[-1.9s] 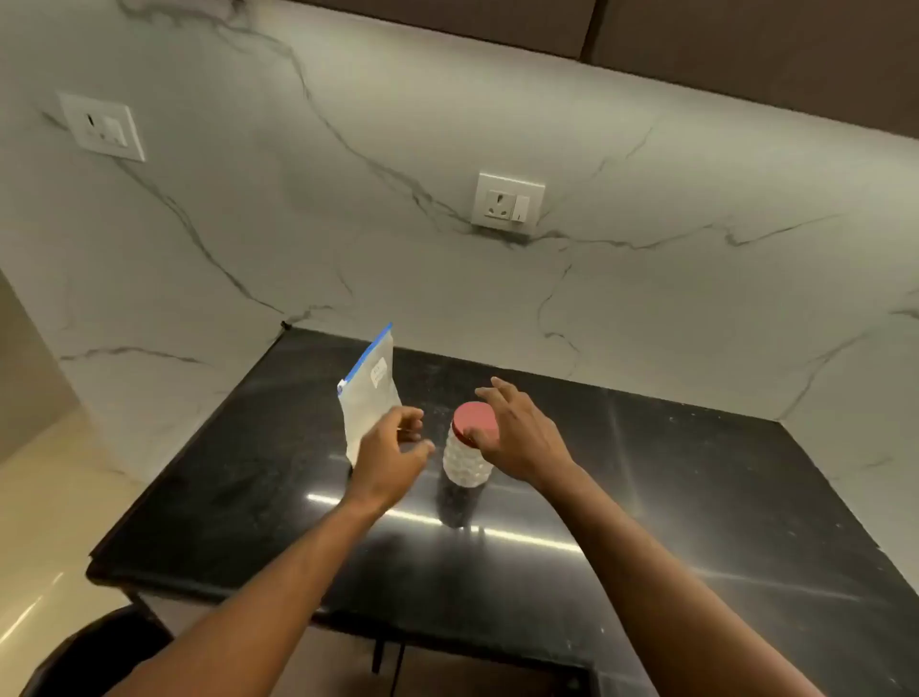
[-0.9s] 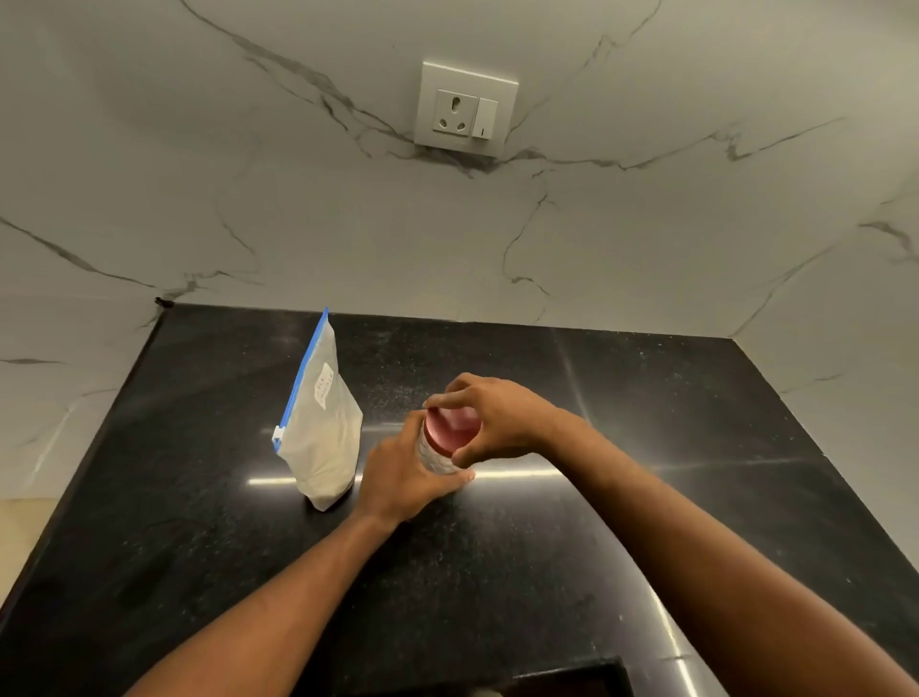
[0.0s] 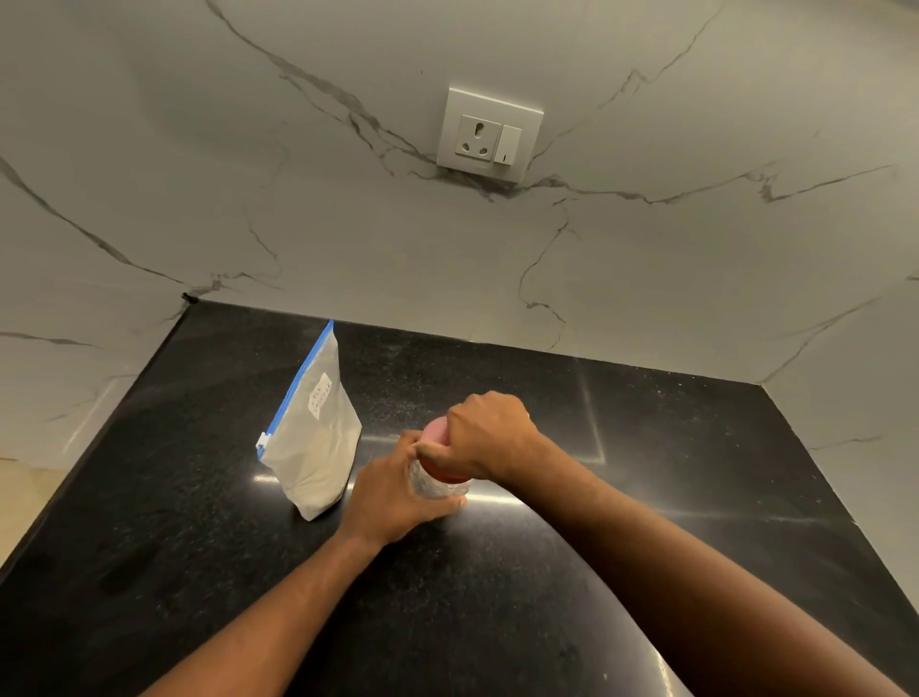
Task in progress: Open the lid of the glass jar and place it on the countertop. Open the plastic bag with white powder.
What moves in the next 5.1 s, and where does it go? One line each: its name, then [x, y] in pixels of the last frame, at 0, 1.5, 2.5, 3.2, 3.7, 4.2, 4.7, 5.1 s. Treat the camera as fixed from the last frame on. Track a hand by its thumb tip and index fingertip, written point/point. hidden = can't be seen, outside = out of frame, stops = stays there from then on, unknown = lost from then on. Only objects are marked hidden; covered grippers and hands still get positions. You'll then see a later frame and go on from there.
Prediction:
red jar lid: [438, 434] [515, 480] stops
clear plastic bag with blue zipper: [312, 428] [312, 428] [318, 461] [322, 442] [318, 445] [312, 448] [309, 452] [314, 438]
left hand: [469, 500]/[433, 439] [476, 499]/[431, 419] [275, 466]/[262, 451] [278, 472]/[272, 461] [298, 384]/[302, 395] [301, 396]/[305, 394] [296, 397]/[300, 415] [271, 383]/[280, 392]
right hand: [412, 444]/[473, 445] [495, 500]/[527, 492] [278, 437]/[243, 434] [345, 345]/[331, 336] [313, 376]/[313, 388] [307, 382]/[296, 396] [312, 393]/[295, 401] [337, 395]/[324, 400]

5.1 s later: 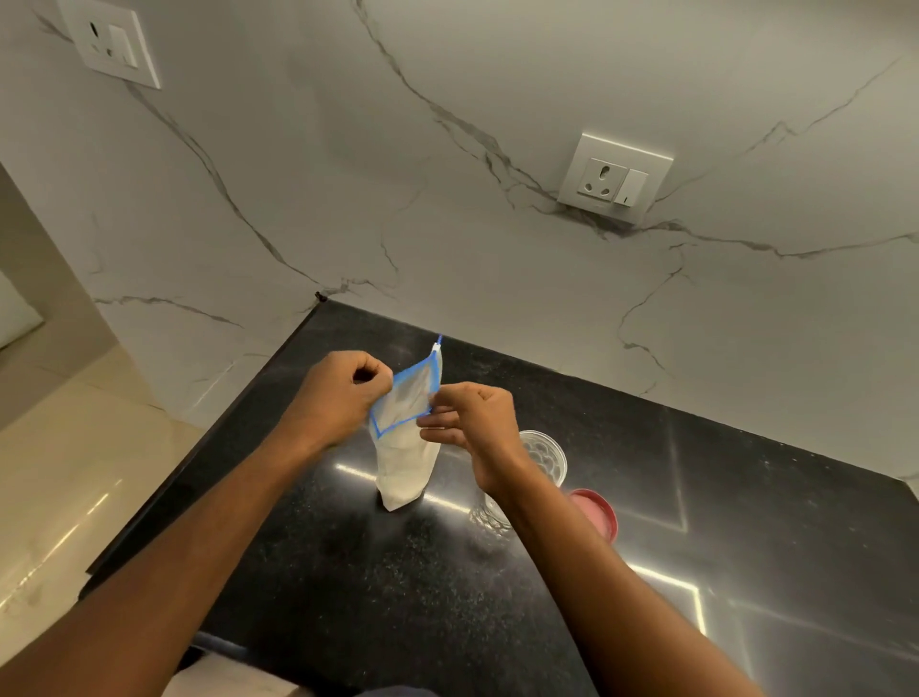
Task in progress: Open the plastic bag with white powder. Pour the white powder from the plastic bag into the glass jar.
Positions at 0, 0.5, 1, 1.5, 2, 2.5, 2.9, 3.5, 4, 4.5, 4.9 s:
clear plastic bag with blue zipper: [406, 434] [400, 438] [430, 376] [577, 320] [657, 427] [634, 445] [619, 431] stops
left hand: [384, 376]/[390, 386] [449, 355]/[419, 386] [461, 305]/[443, 331] [640, 223]/[623, 258] [650, 349]/[651, 365] [570, 390]/[579, 390] [546, 393]/[563, 384] [544, 402]/[558, 390] [543, 407]/[556, 396] stops
right hand: [436, 397]/[425, 400] [427, 389]/[417, 387] [471, 368]/[465, 371] [655, 355]/[625, 358] [781, 442]/[759, 452] [774, 416]/[771, 434] [744, 399]/[744, 410] [734, 375]/[734, 393] [727, 371]/[728, 390] [731, 381]/[731, 401] [731, 378]/[731, 399]

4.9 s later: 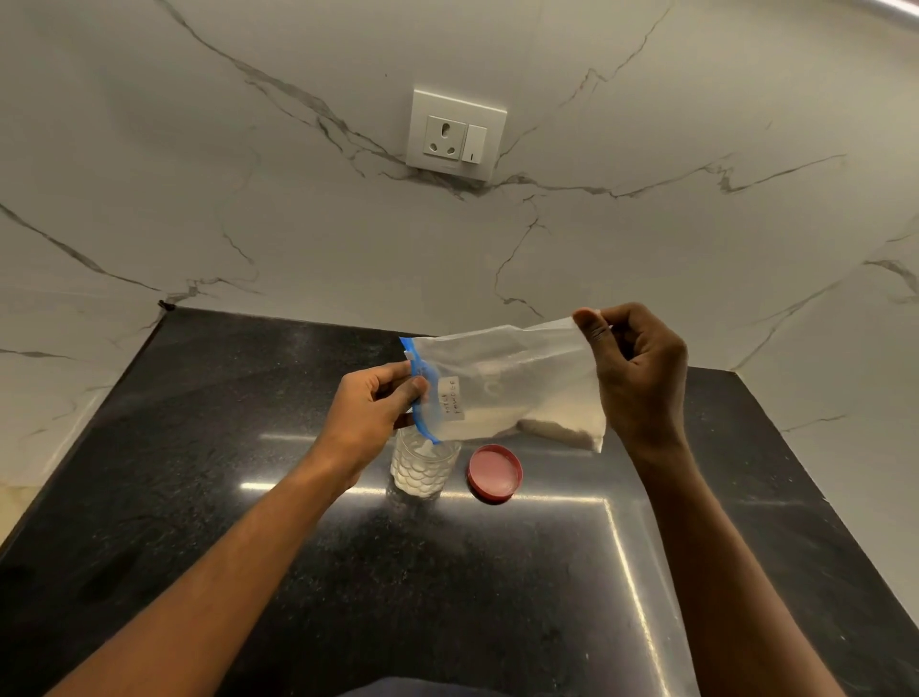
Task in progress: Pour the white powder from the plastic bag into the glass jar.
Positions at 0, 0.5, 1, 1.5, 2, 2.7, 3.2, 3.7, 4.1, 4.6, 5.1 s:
clear plastic bag with blue zipper: [505, 382] [505, 386] [507, 386] [505, 386] [507, 383] [520, 399] [513, 397] [512, 389] [505, 387] [512, 386] [511, 381]
left hand: [420, 381]/[429, 365] [420, 383]/[429, 363] [420, 381]/[429, 361] [418, 380]/[425, 362] [418, 380]/[426, 361] [547, 339]/[547, 348] [535, 346]/[530, 318] [424, 412]/[433, 403] [414, 410]/[423, 396] [418, 406]/[425, 392] [420, 402]/[425, 388]
right hand: [579, 316]/[584, 335] [579, 320]/[584, 336] [581, 316]/[586, 337] [583, 316]/[586, 333] [586, 313]/[587, 328] [593, 347]/[604, 342] [576, 406]/[574, 410] [583, 403]/[580, 408] [572, 396]/[574, 399] [576, 400]/[577, 406] [577, 392]/[579, 397]

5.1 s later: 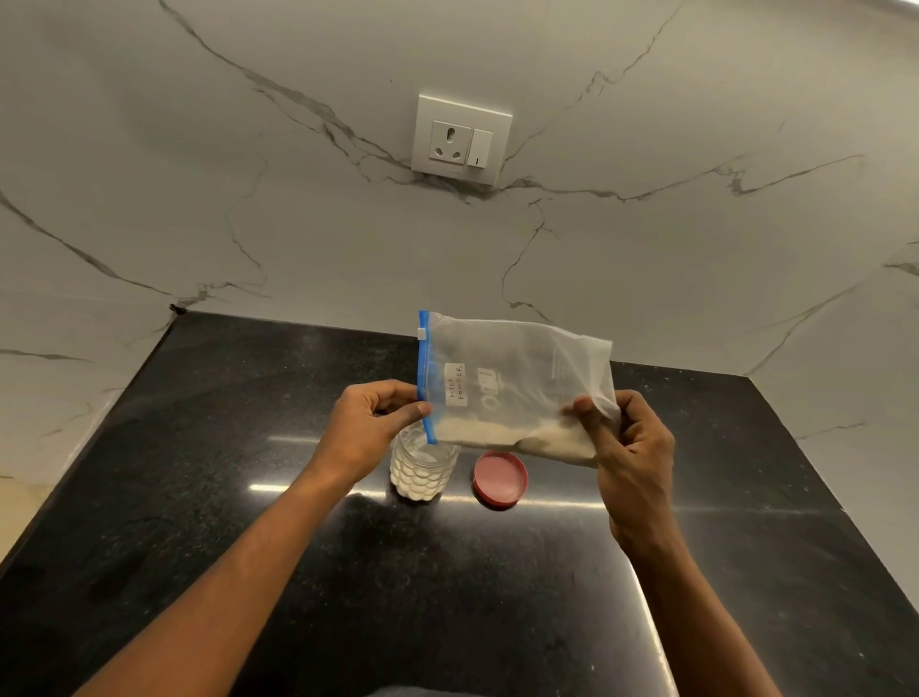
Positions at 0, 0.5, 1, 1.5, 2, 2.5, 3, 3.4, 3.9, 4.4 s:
clear plastic bag with blue zipper: [514, 387] [507, 386] [502, 386] [503, 382] [505, 378] [501, 383] [507, 379] [505, 378] [498, 383] [497, 375]
right hand: [581, 398]/[583, 404] [575, 394]/[577, 397] [570, 392]/[573, 396] [572, 387]/[572, 391] [572, 385]/[574, 387] [569, 387]/[570, 389] [570, 384]/[572, 384] [567, 383]/[571, 384] [564, 387]/[560, 378] [560, 369]/[558, 365]

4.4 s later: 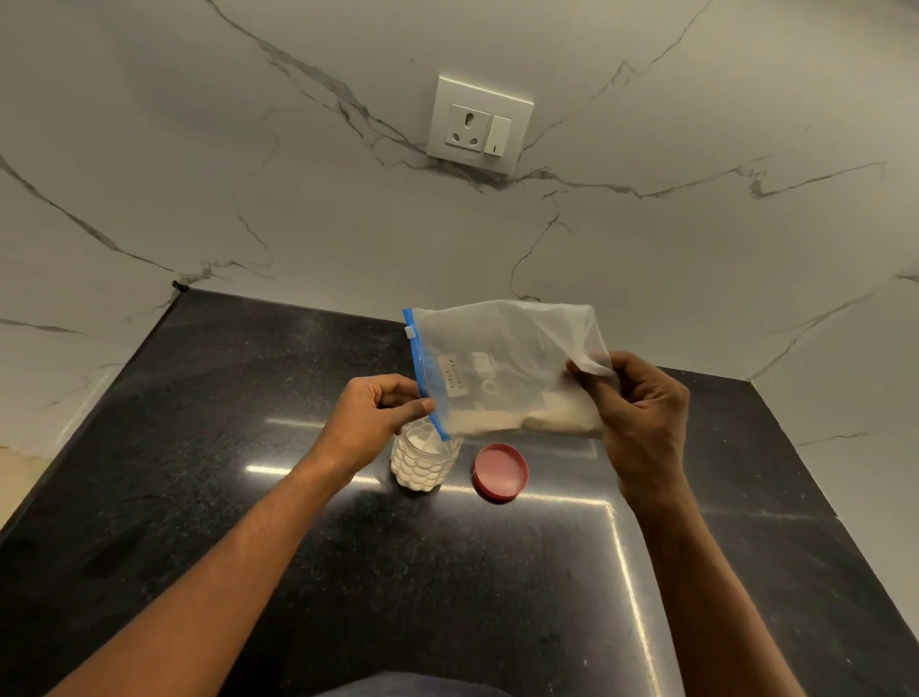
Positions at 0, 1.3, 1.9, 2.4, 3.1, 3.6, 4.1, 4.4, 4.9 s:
clear plastic bag with blue zipper: [507, 369] [503, 376] [499, 369] [496, 373] [489, 371] stops
left hand: [428, 402]/[432, 392] [426, 404]/[430, 393] [424, 404]/[429, 391] [423, 405]/[428, 393] [419, 410]/[422, 397] [419, 414]/[422, 402] [418, 418]/[422, 404] [418, 418]/[424, 404] [432, 407]/[385, 352]
right hand: [573, 366]/[571, 361] [573, 363]/[570, 364] [572, 352]/[570, 349] [569, 357]/[569, 350] [563, 349]/[564, 340] [553, 351]/[551, 341] [560, 347]/[556, 341] [560, 350]/[556, 344] [556, 352]/[553, 348]

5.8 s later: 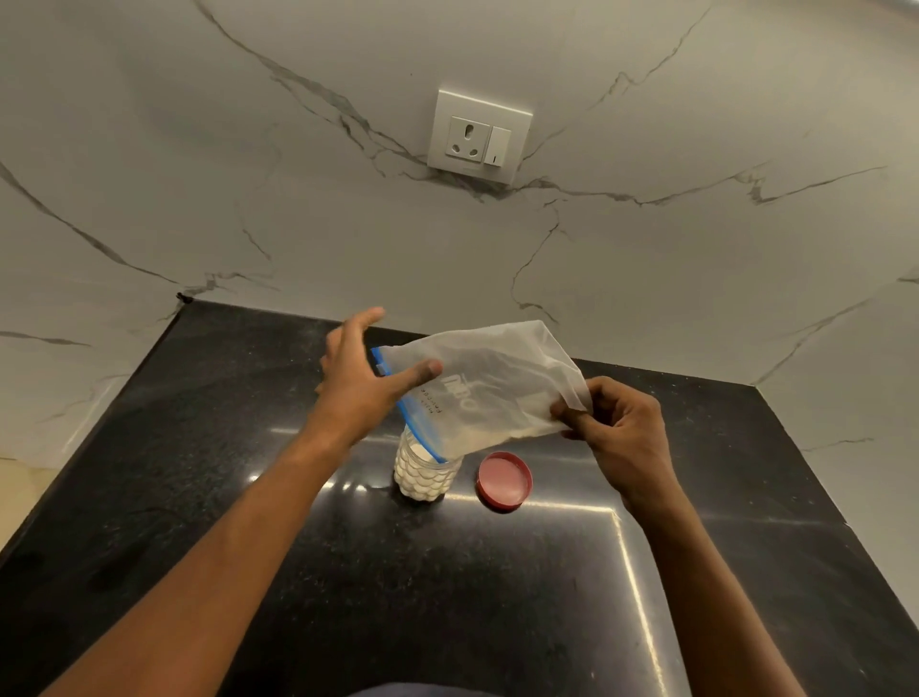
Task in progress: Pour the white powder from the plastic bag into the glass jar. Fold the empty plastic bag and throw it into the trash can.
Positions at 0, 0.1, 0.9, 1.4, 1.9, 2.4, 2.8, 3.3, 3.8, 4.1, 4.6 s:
clear plastic bag with blue zipper: [482, 387] [483, 385] [468, 398] [465, 393] [470, 390] [465, 395] [461, 392] [478, 397] [531, 337] [507, 359] [528, 402]
left hand: [440, 367]/[389, 314] [430, 404]/[397, 355] [410, 427]/[404, 395] [409, 426]/[404, 396] [409, 424]/[403, 392] [414, 421]/[407, 387] [417, 418]/[408, 383] [416, 414]/[409, 383] [440, 352]/[439, 333] [472, 306]/[476, 300] [516, 329]/[515, 311]
right hand: [556, 406]/[560, 397] [560, 404]/[563, 398] [549, 389]/[550, 371] [545, 384]/[540, 370] [545, 380]/[547, 384] [498, 356]/[517, 367] [516, 366]/[515, 364] [505, 429]/[531, 344] [580, 365]/[582, 368] [610, 368]/[674, 328] [589, 312]/[577, 317]

